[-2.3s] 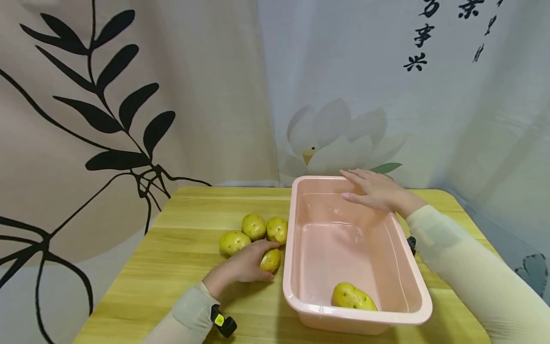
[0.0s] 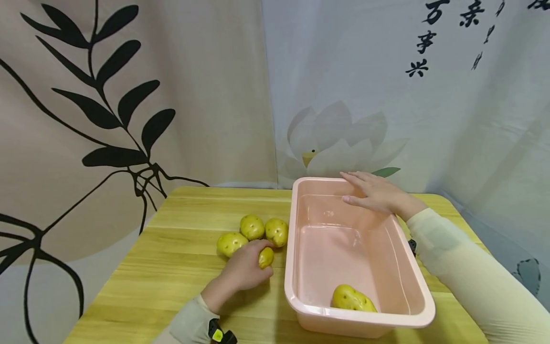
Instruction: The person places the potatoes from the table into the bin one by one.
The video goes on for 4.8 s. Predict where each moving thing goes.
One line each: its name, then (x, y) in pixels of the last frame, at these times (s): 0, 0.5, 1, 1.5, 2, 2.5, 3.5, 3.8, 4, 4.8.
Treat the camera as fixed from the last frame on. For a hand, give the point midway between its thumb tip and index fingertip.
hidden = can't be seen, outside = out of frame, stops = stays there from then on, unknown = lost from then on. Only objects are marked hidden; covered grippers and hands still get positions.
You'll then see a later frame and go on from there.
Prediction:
yellow potato: (261, 260) (258, 257) (258, 255) (257, 253) (253, 250) (249, 249) (251, 247) (258, 240) (265, 236) (309, 226)
left hand: (268, 256) (266, 248) (267, 245) (267, 247) (264, 240) (258, 237) (257, 230) (264, 222) (270, 218) (312, 207)

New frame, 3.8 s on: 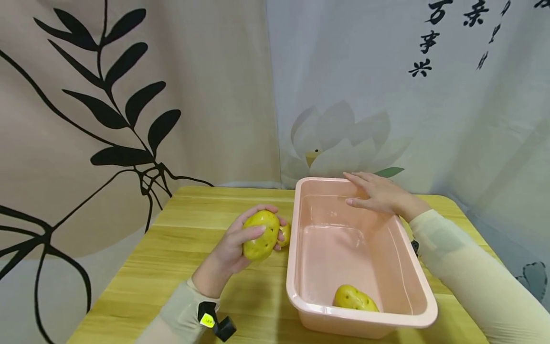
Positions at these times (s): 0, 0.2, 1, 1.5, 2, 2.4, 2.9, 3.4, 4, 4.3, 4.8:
yellow potato: (260, 235) (266, 231) (303, 219) (328, 220) (337, 236) (341, 246) (340, 258) (337, 268) (342, 298) stops
left hand: (267, 220) (273, 216) (314, 206) (344, 210) (357, 232) (360, 246) (359, 261) (352, 270) (352, 269) (353, 268) (354, 265)

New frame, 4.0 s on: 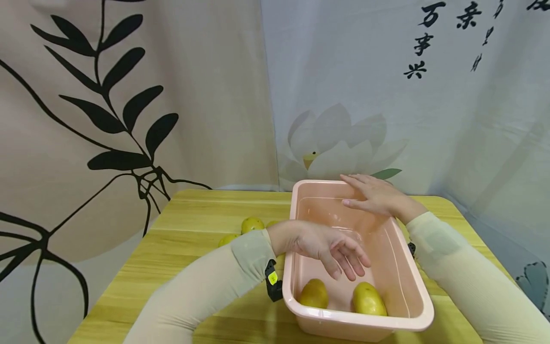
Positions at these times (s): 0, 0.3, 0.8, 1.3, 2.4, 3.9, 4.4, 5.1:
left hand: (349, 271) (349, 270) (351, 266) (351, 263) (352, 260) (314, 221) (287, 212) (257, 212)

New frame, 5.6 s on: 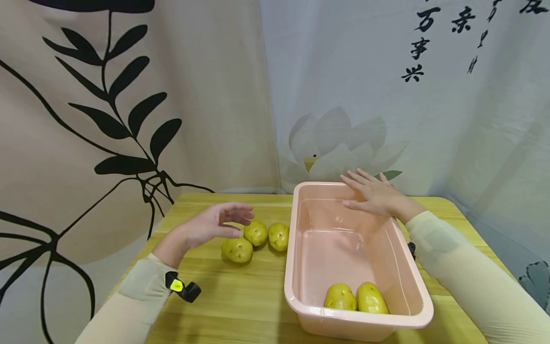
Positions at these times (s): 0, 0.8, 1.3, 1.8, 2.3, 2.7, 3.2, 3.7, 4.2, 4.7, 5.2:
yellow potato: (237, 249) (237, 249) (240, 249) (241, 250) (243, 250) (243, 249) (243, 247) (244, 250) (241, 249) (235, 242) (229, 238)
left hand: (243, 221) (233, 239) (237, 250) (241, 251) (243, 253) (246, 254) (248, 254) (251, 254) (252, 252) (240, 243) (239, 237)

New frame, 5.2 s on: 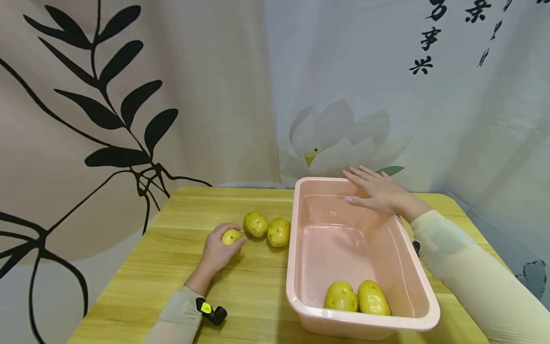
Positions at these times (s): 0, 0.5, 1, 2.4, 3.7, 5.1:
yellow potato: (231, 239) (229, 239) (226, 239) (239, 237) (263, 230) (330, 229)
left hand: (238, 234) (236, 232) (232, 227) (236, 226) (264, 219) (343, 224)

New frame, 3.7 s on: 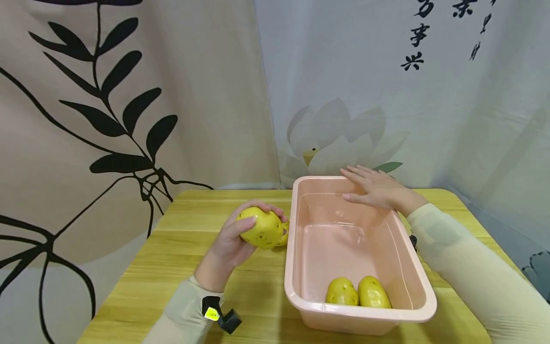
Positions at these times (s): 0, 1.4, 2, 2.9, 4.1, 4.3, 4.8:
yellow potato: (260, 227) (329, 224) (343, 228) (338, 238) (353, 258) (353, 258) (351, 263)
left hand: (260, 217) (337, 219) (351, 224) (354, 239) (368, 265) stops

